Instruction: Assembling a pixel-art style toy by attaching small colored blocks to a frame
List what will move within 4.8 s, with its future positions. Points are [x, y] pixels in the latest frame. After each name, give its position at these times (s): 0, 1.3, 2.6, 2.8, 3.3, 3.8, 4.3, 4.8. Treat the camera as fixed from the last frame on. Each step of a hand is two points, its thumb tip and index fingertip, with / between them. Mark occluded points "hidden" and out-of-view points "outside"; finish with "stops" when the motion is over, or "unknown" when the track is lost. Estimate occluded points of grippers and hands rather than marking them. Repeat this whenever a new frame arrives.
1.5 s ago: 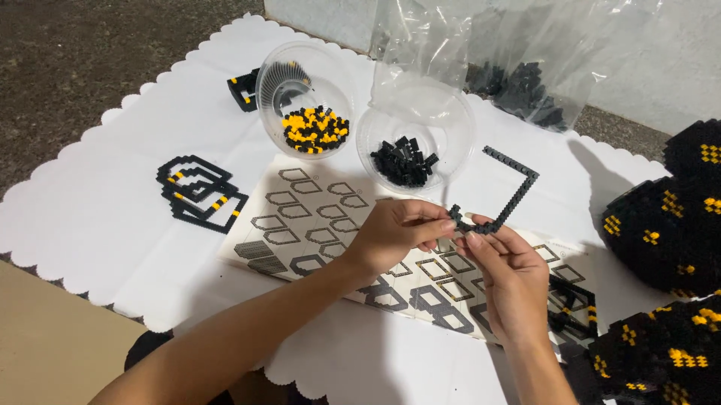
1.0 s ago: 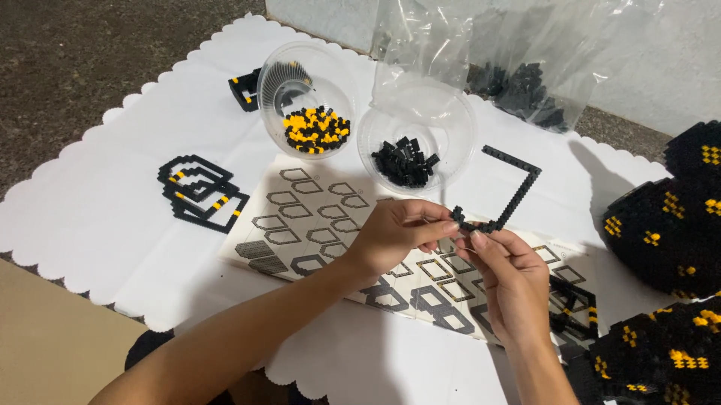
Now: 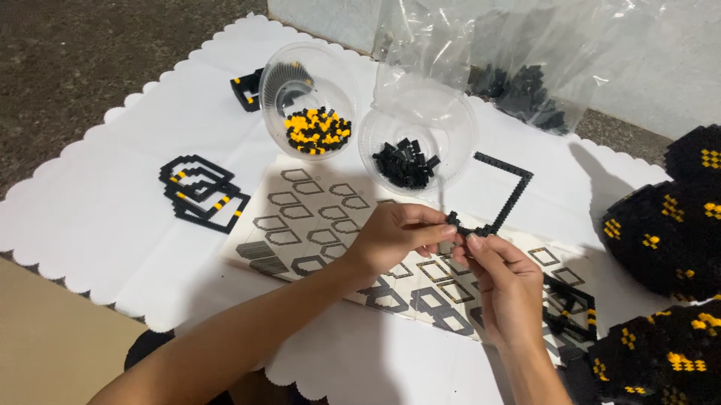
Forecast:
left hand: [454, 231]/[451, 227] [366, 144]/[372, 142] [439, 221]/[447, 208] [441, 218]/[450, 202] [443, 216]/[445, 202] stops
right hand: [471, 243]/[468, 239] [481, 234]/[474, 229] [465, 242]/[469, 229] [462, 243]/[465, 226] stops

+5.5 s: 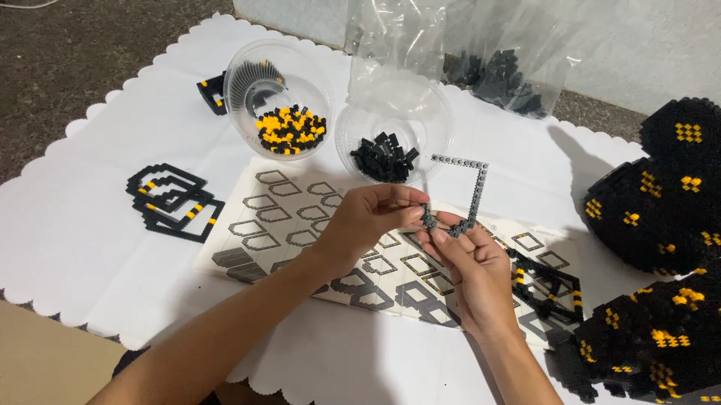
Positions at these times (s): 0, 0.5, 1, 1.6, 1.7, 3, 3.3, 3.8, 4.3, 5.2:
black block frame piece: [478, 194] [477, 195] [478, 194] [480, 227] [481, 230] [451, 233] [444, 233] [444, 237] [450, 237] [454, 238]
small white mallet: hidden hidden hidden [418, 229] [416, 230] [422, 253] [449, 244] [421, 234] [419, 236] [425, 234]
left hand: [418, 212]/[424, 201] [419, 213]/[424, 203] [421, 214]/[426, 199] [409, 240]/[412, 227] [402, 237]/[402, 229] [409, 251]/[412, 256] [427, 245]/[439, 253] [399, 232]/[400, 246] [404, 239]/[416, 246] [382, 237]/[425, 230]
right hand: [437, 237]/[440, 217] [436, 240]/[440, 216] [436, 237]/[444, 212] [476, 233]/[484, 218] [477, 239]/[487, 220] [454, 271]/[448, 236] [457, 269]/[447, 235] [445, 259]/[437, 235] [450, 255]/[438, 235] [459, 253]/[448, 229]

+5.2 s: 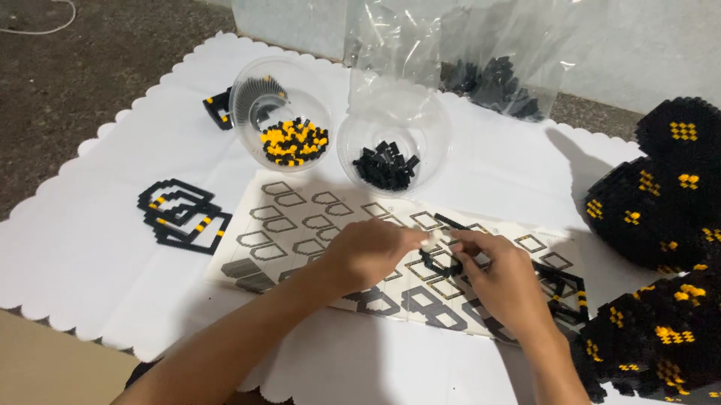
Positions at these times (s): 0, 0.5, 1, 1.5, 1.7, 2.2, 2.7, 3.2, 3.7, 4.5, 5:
black block frame piece: [457, 243] [457, 252] [465, 235] [468, 232] [467, 233] [465, 230] [449, 221] [479, 224] [471, 224] stops
small white mallet: [429, 240] [422, 229] [330, 212] stops
short black block: hidden hidden hidden hidden [394, 195] [419, 219] [418, 224] [430, 220] [427, 216] [422, 235] [422, 238]
left hand: [387, 243]/[429, 236] [395, 236]/[414, 228] [384, 200]/[393, 175] [389, 208]/[397, 193] [393, 201]/[391, 192] [421, 226]/[422, 215] [419, 224]/[419, 220] [431, 227]/[428, 215] [430, 226]/[427, 206] [429, 223]/[422, 213] [429, 225]/[423, 214]
right hand: [463, 257]/[451, 234] [430, 266]/[435, 233] [434, 268]/[432, 236] [431, 268]/[431, 237] [430, 269]/[428, 236] [437, 269]/[433, 273] [432, 266]/[430, 266] [422, 250]/[424, 230] [417, 249]/[417, 232] [420, 251]/[420, 239] [422, 253]/[420, 241]

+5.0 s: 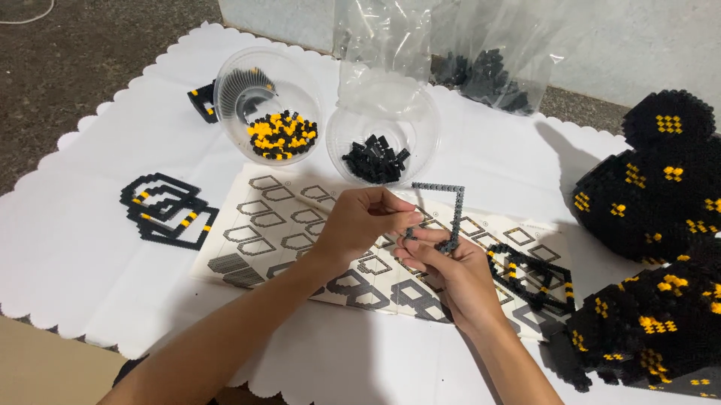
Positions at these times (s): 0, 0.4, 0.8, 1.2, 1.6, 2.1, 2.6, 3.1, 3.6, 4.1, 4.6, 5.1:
black block frame piece: [457, 215] [456, 215] [456, 215] [458, 217] [459, 217] [457, 218] [458, 219] [441, 247] [440, 252] [439, 250] [442, 252] [443, 244]
small white mallet: [315, 205] [315, 205] [315, 205] [315, 205] [315, 205] [315, 205] [315, 205] [395, 211] [414, 223] [402, 233] [400, 248] [406, 199]
left hand: [417, 218]/[411, 207] [417, 218]/[412, 209] [417, 219]/[413, 210] [419, 221]/[415, 210] [416, 222]/[413, 212] [417, 224]/[413, 219] [421, 221]/[417, 218] [402, 222]/[403, 211] [404, 217]/[404, 225] [387, 233]/[391, 241] [387, 243]/[394, 247] [392, 201]/[397, 198]
right hand: [410, 246]/[408, 234] [408, 246]/[407, 234] [407, 246]/[407, 234] [410, 249]/[411, 236] [407, 250]/[407, 235] [414, 249]/[427, 232] [414, 250]/[425, 222] [438, 241]/[450, 219] [404, 270]/[412, 222] [404, 271]/[415, 216] [429, 286]/[430, 218] [427, 274]/[448, 206]

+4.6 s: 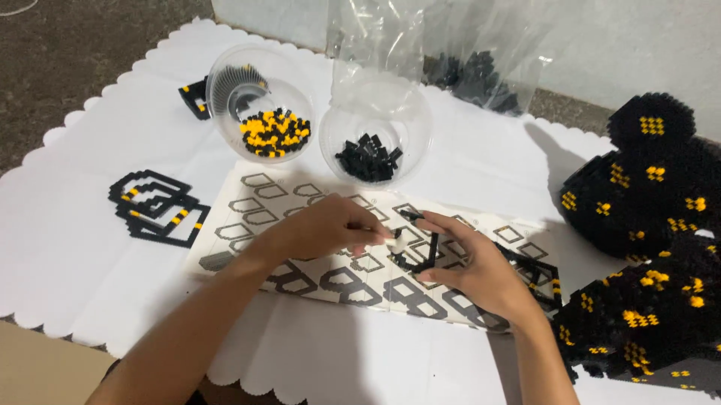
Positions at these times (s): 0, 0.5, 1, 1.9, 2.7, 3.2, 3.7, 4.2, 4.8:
black block frame piece: [433, 246] [434, 238] [444, 235] [441, 234] [443, 237] [440, 240] [447, 236] [461, 235] [443, 245]
small white mallet: [392, 242] [398, 193] [398, 189] [391, 198] [389, 201] [386, 192] [388, 195] [395, 218] [375, 212]
left hand: [379, 237]/[386, 241] [385, 195]/[390, 193] [382, 194]/[388, 193] [397, 238]/[392, 212] [399, 234]/[392, 213] [400, 218]/[392, 203] [402, 224]/[394, 208] [388, 220]/[388, 217] [360, 191]/[362, 169]
right hand: [420, 279]/[422, 213] [418, 268]/[439, 201] [419, 273]/[440, 186] [418, 271]/[437, 190] [451, 224]/[447, 205] [445, 226]/[441, 209] [456, 222]/[455, 204] [471, 216]/[468, 201] [446, 225]/[442, 215]

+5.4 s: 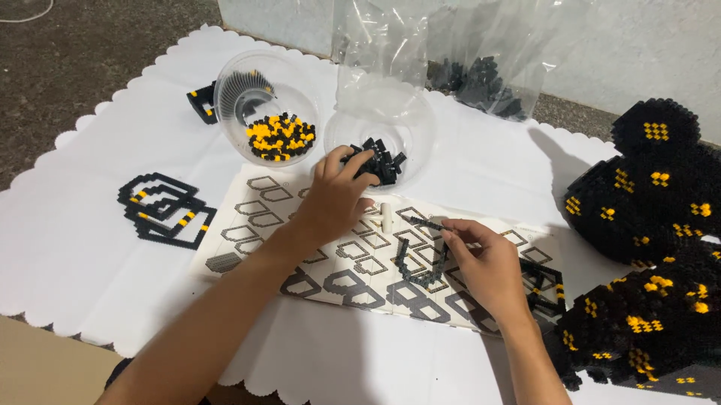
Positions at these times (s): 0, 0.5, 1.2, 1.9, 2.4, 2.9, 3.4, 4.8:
short black block: hidden hidden hidden [389, 196] [410, 219] stops
left hand: [367, 203]/[372, 185] [360, 195]/[368, 177] [361, 193]/[377, 181] [391, 200]/[400, 193] [410, 227]/[413, 206] [405, 227]/[402, 211] [407, 230]/[403, 215] [408, 234]/[403, 216]
right hand: [449, 237]/[445, 225] [450, 234]/[443, 223] [450, 234]/[444, 223] [461, 226]/[456, 214] stops

